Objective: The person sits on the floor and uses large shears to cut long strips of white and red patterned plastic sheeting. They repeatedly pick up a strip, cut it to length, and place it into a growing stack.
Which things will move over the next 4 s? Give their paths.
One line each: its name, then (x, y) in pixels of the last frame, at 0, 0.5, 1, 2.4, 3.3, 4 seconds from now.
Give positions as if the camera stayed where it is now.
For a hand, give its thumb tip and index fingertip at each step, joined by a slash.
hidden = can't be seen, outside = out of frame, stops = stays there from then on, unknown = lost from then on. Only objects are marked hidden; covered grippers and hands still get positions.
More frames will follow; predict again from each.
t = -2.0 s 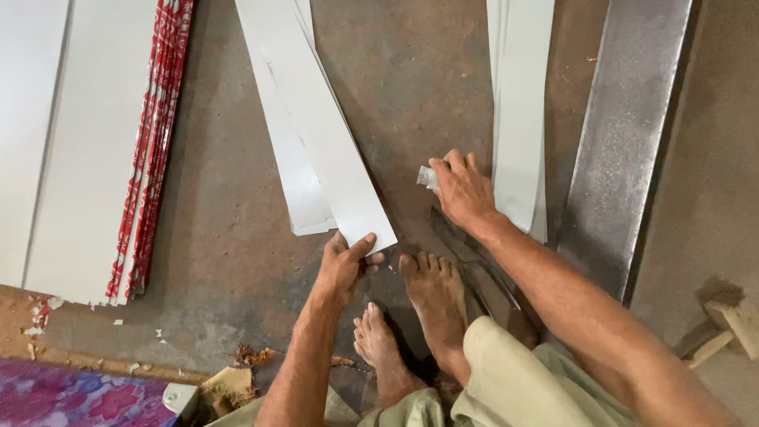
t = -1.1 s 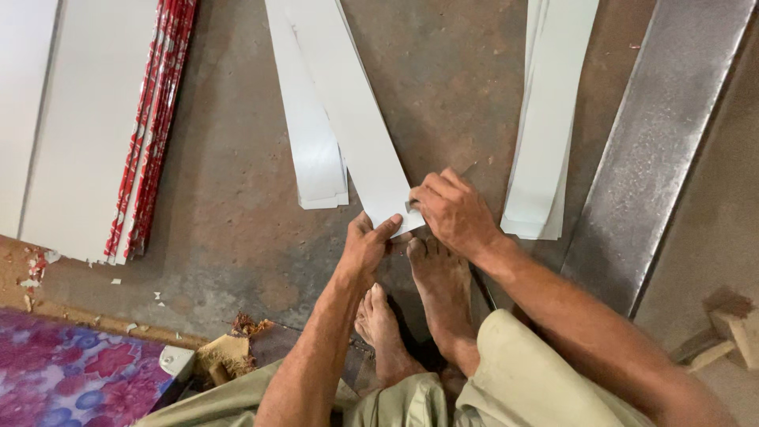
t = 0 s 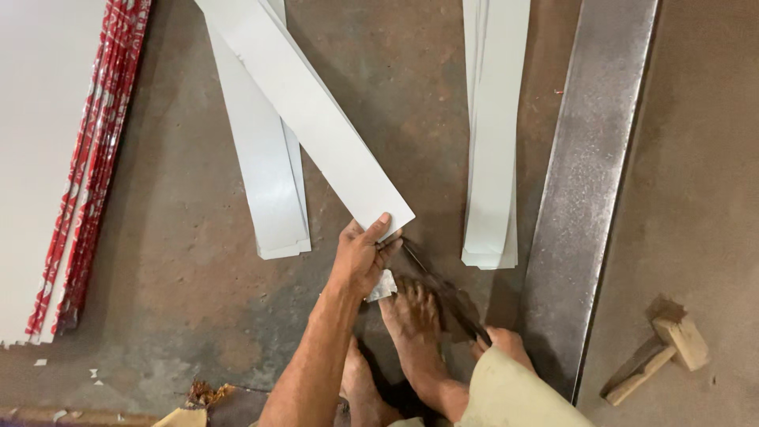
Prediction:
white strip (first): (308, 109) (328, 107) (333, 113) (302, 143) (259, 188) (257, 181)
large metal shears: (445, 291) (457, 260) (451, 261) (433, 298) (336, 307) (335, 304)
left hand: (384, 216)/(386, 212) (411, 209)/(414, 202) (419, 212)/(419, 208) (349, 231)/(344, 216) (300, 261)/(297, 243) (295, 264)/(295, 249)
right hand: (469, 342)/(473, 334) (467, 344)/(464, 334) (464, 344)/(459, 333) (481, 352)/(469, 337) (456, 290)/(416, 282) (433, 280)/(436, 278)

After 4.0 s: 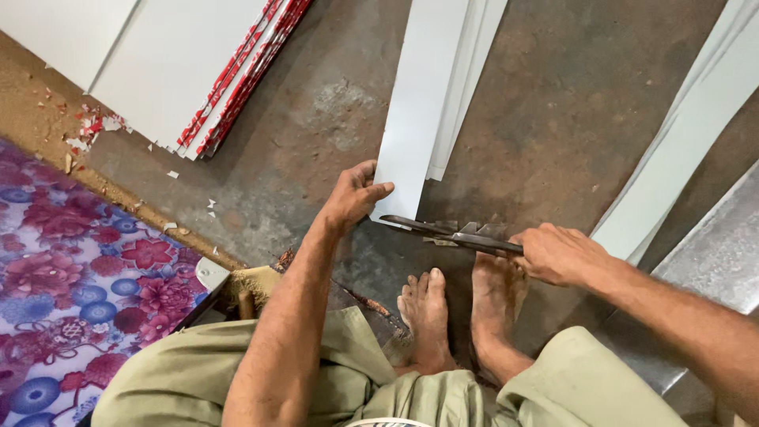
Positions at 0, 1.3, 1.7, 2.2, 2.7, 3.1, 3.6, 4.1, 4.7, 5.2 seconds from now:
white strip (first): (422, 89) (547, 61) (506, 15) outside (486, 23) stops
white strip (second): (688, 136) (688, 136) (688, 136) (668, 138) (668, 148) (669, 148) (647, 150) (513, 72) (456, 70) (455, 82)
large metal shears: (463, 238) (571, 261) stops
small notched metal template: (465, 230) (465, 230) (465, 230) (465, 230) (465, 230) (465, 230) (465, 230) (465, 230) (428, 231) (501, 196)
left hand: (392, 185)/(395, 172) (476, 183)/(476, 162) (424, 141)/(421, 115) (378, 117)/(368, 88) (481, 188)/(482, 150) (586, 202)/(581, 157) (576, 196)/(582, 137) (470, 135)/(455, 70) (420, 185)/(420, 179) (425, 182)/(426, 174)
right hand: (519, 259)/(518, 259) (506, 230)/(505, 225) (516, 228)/(523, 234) (547, 233)/(619, 226) (561, 239)/(629, 232) (574, 248)/(574, 235) (528, 272)/(560, 243) (468, 219)/(494, 178) (448, 231)/(445, 216) (492, 204)/(493, 200)

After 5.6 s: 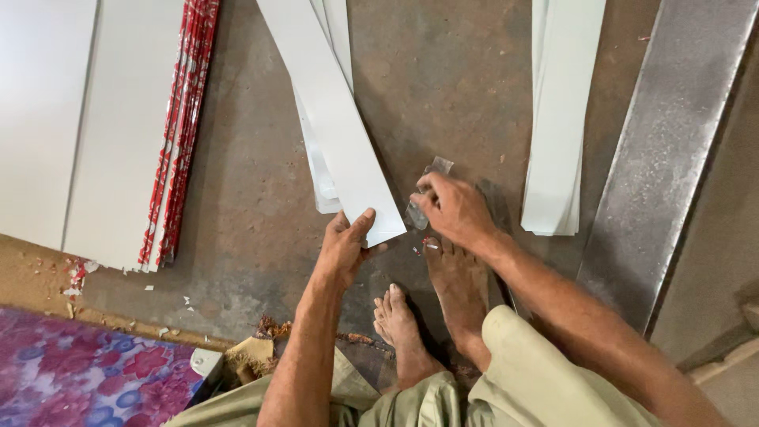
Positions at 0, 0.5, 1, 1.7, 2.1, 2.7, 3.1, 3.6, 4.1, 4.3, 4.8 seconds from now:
white strip (second): (332, 113) (333, 116) (324, 105) (349, 129) (350, 131) (340, 114) (349, 108) (357, 88) (365, 84) (366, 85) (366, 91)
large metal shears: (504, 225) (504, 225) (504, 225) (504, 225) (504, 225) (504, 225) (508, 255) (510, 258) (503, 232) stops
small notched metal template: (428, 193) (431, 181) (426, 192) (420, 221) (418, 232) (448, 222) (404, 219) stops
left hand: (369, 212)/(371, 205) (379, 217)/(378, 210) (379, 217)/(378, 212) (398, 217)/(397, 208) (400, 218)/(400, 211) (393, 201)/(391, 193) (416, 198)/(415, 195) (443, 183)/(440, 177) (458, 180)/(452, 174) stops
right hand: (417, 197)/(425, 184) (406, 233)/(401, 205) (432, 181)/(451, 162) (440, 215)/(435, 204) (430, 228)/(425, 217) (437, 264)/(430, 245) (514, 318)/(542, 295) (532, 322)/(529, 315) (516, 316)/(508, 304) (515, 314)/(506, 302) (511, 309)/(508, 303)

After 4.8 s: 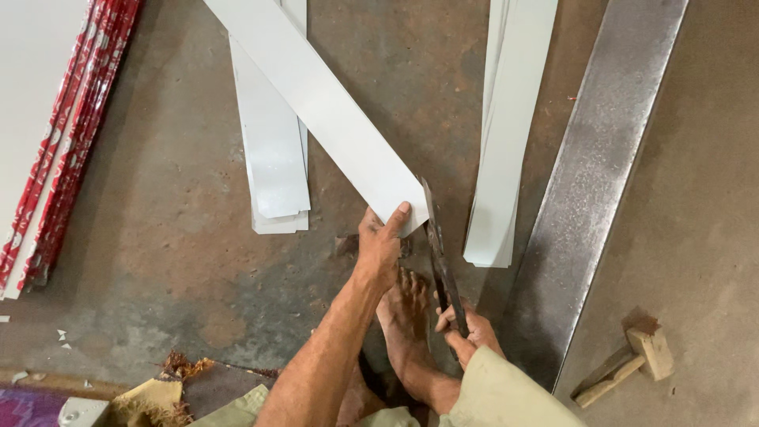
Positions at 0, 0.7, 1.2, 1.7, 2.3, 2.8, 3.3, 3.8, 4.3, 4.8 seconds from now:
white strip (second): (318, 104) (319, 106) (287, 136) (274, 167) (273, 176) (274, 175) (283, 125) (281, 124) (286, 125) (257, 152)
large metal shears: (440, 259) (440, 261) (422, 312) (388, 282) (367, 285) (358, 286) (415, 282) (451, 266) stops
left hand: (406, 207)/(401, 197) (405, 207)/(401, 199) (317, 227)/(310, 214) (294, 241)/(293, 226) (293, 241)/(292, 227) (287, 243)/(285, 229) (331, 201)/(323, 192) (335, 209)/(327, 199) (330, 202)/(323, 193) (288, 252)/(270, 224)
right hand: (446, 335)/(444, 330) (450, 328)/(446, 326) (485, 353)/(471, 331) (479, 286)/(434, 275) (462, 284)/(418, 269) (434, 272)/(435, 267) (432, 304)/(436, 323) (428, 237)/(409, 252) (391, 229)/(381, 234) (402, 242)/(411, 238)

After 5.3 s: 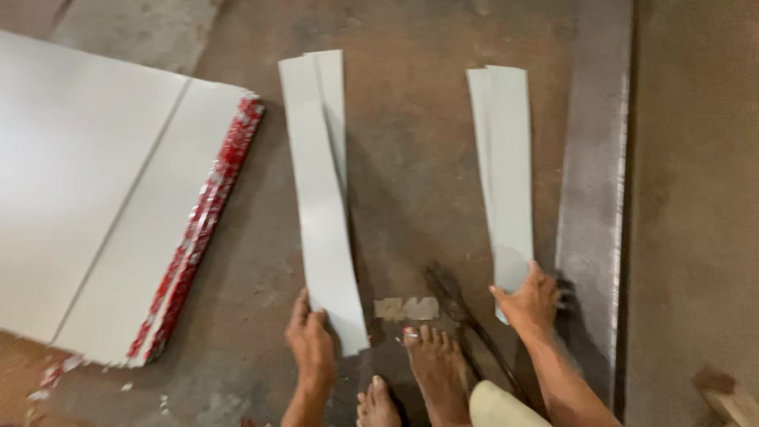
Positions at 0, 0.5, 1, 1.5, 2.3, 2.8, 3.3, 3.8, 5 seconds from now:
white strip (second): (320, 208) (317, 169) (317, 169) (317, 169) hidden hidden hidden hidden hidden
white strip (third): (512, 190) (509, 180) (484, 210) (441, 207) (321, 211) (318, 200) (332, 222) (332, 226) (337, 203)
large metal shears: (468, 323) (468, 323) (468, 323) (468, 323) (468, 323) (468, 323) (468, 323) (468, 323) (460, 348)
small notched metal template: (406, 308) (406, 308) (406, 308) (406, 308) (406, 308) (404, 324) (402, 340) (384, 341) (426, 383)
left hand: (319, 315)/(308, 291) (386, 269)/(379, 250) (469, 276)/(455, 242) (444, 222)/(408, 140) (351, 308)/(353, 297) (354, 310)/(358, 304) (374, 314)/(375, 305) (372, 323)/(373, 313) (397, 307)/(397, 296)
right hand: (492, 291)/(534, 261) (497, 299)/(531, 269) (470, 344)/(499, 306) (480, 367)/(501, 298) (376, 343)/(374, 311) (401, 311)/(397, 293) (413, 331)/(405, 322) (391, 338)/(385, 327) (480, 421)/(484, 414)

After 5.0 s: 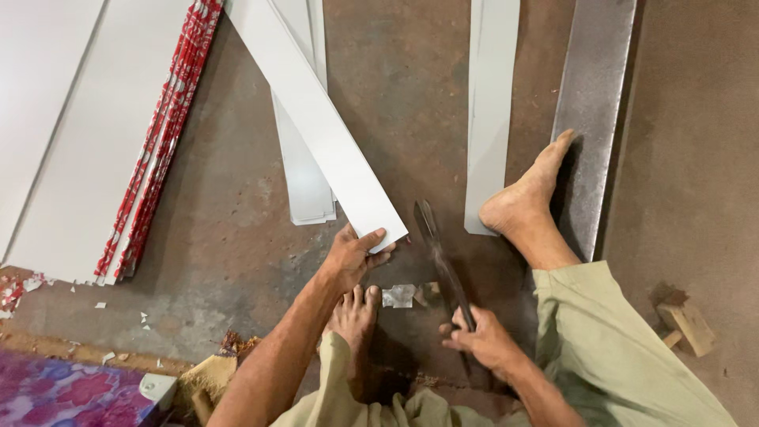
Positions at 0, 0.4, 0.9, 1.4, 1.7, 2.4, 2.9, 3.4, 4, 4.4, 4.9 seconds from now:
white strip (third): (318, 119) (322, 117) (326, 122) (328, 121) (327, 123) (319, 130) (306, 153) (307, 161) (309, 167) (326, 134) (326, 144)
large metal shears: (444, 267) (450, 291) (433, 274) (435, 274) (432, 275) (418, 306) (397, 279) (393, 277) (387, 277) (419, 297) hidden
left hand: (381, 231)/(380, 221) (395, 223)/(393, 216) (403, 224)/(399, 214) (406, 225)/(400, 214) (404, 228)/(398, 216) (349, 220)/(348, 211) (308, 250)/(311, 240) (311, 249)/(314, 240) (308, 250)/(311, 242) (361, 213)/(357, 204) (360, 237)/(359, 223)
right hand: (456, 335)/(461, 328) (454, 363)/(458, 356) (437, 349)/(428, 337) (433, 347)/(431, 339) (436, 344)/(436, 342) (459, 370)/(453, 364) (461, 289)/(417, 282) (455, 286)/(414, 274) (445, 275)/(437, 268) (425, 335)/(420, 336) (409, 263)/(400, 264)

